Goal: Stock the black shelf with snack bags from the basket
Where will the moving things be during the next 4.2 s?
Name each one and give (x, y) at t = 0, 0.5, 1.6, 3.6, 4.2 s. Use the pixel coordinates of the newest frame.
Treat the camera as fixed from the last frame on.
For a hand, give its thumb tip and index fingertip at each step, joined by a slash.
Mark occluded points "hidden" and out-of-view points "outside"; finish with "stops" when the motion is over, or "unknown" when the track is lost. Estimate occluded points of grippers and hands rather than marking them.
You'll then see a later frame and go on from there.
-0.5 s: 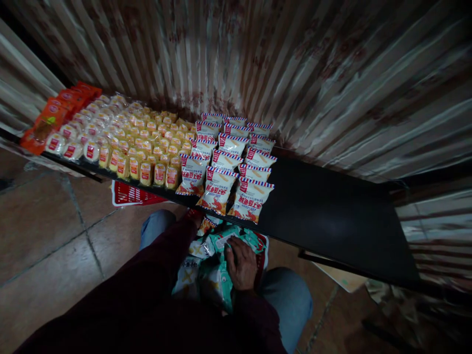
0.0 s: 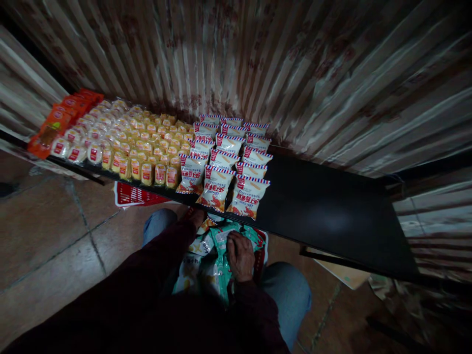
bunch of teal snack bags: (218, 260) (215, 262) (226, 265) (224, 262) (218, 260)
right hand: (231, 241)/(228, 236) (232, 244)/(230, 239) (223, 260)/(221, 249) (240, 238)/(241, 234) (216, 242)/(212, 240)

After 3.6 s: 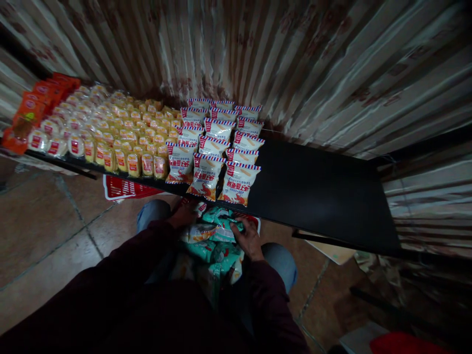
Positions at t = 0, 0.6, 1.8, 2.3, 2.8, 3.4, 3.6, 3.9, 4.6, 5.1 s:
white shrimp snack bag with striped edges: hidden (188, 247) (195, 247) (202, 247) (198, 243) (202, 234) (202, 233) (200, 234) (197, 236) (198, 240)
bunch of teal snack bags: (218, 248) (211, 246) (212, 244) (214, 248) (211, 245) (210, 248) stops
right hand: (232, 224)/(235, 220) (209, 229)/(205, 228) (219, 217)/(220, 216) (215, 213)/(213, 213) (228, 236)/(225, 236) (219, 238)/(219, 231) (223, 240)/(221, 235) (232, 256)/(236, 246) (217, 230)/(215, 221) (219, 239)/(222, 223)

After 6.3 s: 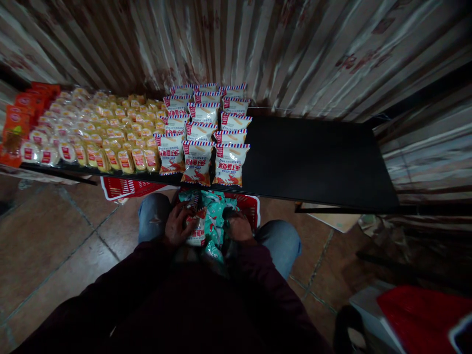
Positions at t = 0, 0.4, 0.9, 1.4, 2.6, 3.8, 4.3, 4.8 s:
white shrimp snack bag with striped edges: (195, 228) (197, 224) (195, 223) (190, 229) (203, 227) (221, 233) (200, 211) (195, 210)
bunch of teal snack bags: (213, 224) (214, 220) (216, 218) (217, 227) (225, 229) (202, 232) stops
left hand: (193, 220)/(193, 216) (192, 218)/(192, 216) (191, 218)/(192, 214) (178, 214)/(178, 211) (209, 213)/(205, 203) (218, 221)/(215, 202) (194, 225)/(196, 211) (183, 243)/(193, 227)
right hand: (227, 226)/(226, 223) (223, 232)/(222, 234) (231, 220)/(240, 206) (241, 225)/(246, 213) (245, 225)/(253, 215) (240, 217)/(241, 204) (212, 224)/(212, 210) (209, 224)/(203, 210)

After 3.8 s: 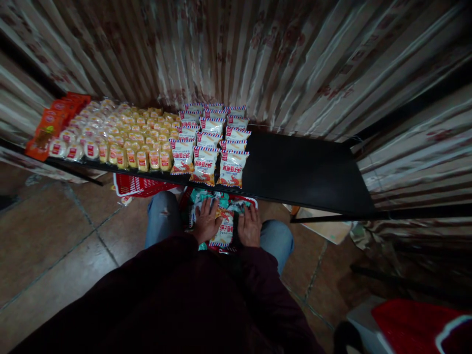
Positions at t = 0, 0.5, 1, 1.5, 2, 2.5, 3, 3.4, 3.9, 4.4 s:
white shrimp snack bag with striped edges: (223, 228) (204, 208) (198, 208) (203, 202) (213, 199) (217, 198) (219, 201) (217, 201) (197, 209) (199, 202)
bunch of teal snack bags: (220, 206) (220, 206) (220, 206) (220, 206) (205, 220) (206, 221) (207, 219) (207, 220) (207, 226) hidden
left hand: (220, 219)/(218, 201) (199, 219)/(201, 207) (187, 237)/(197, 223) (188, 225)/(193, 211) (198, 208)/(197, 200) (192, 215)/(198, 198) (196, 213)/(198, 209) (199, 218)/(204, 215) (189, 216)/(192, 212) unknown
right hand: (239, 215)/(241, 205) (215, 221)/(215, 208) (212, 221)/(207, 208) (215, 210)/(213, 212) (222, 209)/(221, 212) (225, 209)/(223, 211) (226, 209)/(225, 211) (226, 211)/(225, 212) (209, 212)/(208, 213) (213, 228)/(215, 212)

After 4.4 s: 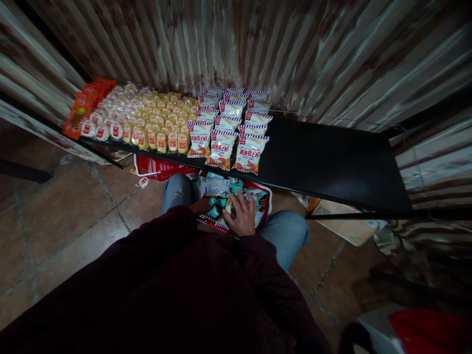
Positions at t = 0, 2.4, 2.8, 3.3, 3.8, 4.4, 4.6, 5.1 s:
white shrimp snack bag with striped edges: hidden hidden hidden (211, 218) (227, 197) (224, 200) (229, 201) (229, 200)
bunch of teal snack bags: hidden (219, 203) (219, 204) (254, 199) stops
right hand: (226, 211)/(229, 196) (226, 215)/(227, 209) (232, 211)/(230, 207) (224, 220)/(222, 209) (233, 218)/(228, 217) (223, 208)/(228, 194) (229, 209)/(238, 196) (235, 207)/(241, 195)

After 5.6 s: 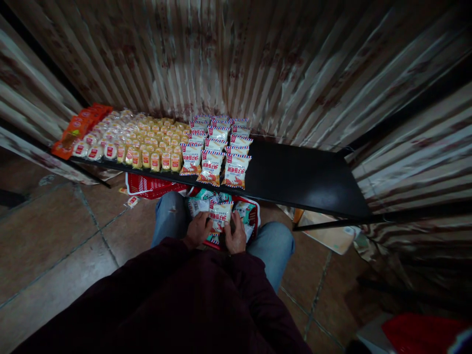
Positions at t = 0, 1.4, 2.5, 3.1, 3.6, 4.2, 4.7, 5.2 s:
white shrimp snack bag with striped edges: (219, 215) (227, 220) (225, 212) (228, 212) (225, 212) (222, 211) (228, 214) (242, 215)
right hand: (227, 224)/(234, 211) (232, 216)/(232, 209) (233, 220)/(231, 215) (235, 223)/(237, 215) (223, 230)/(226, 214) (226, 232)/(223, 218) (229, 229)/(235, 213) (233, 226)/(247, 213)

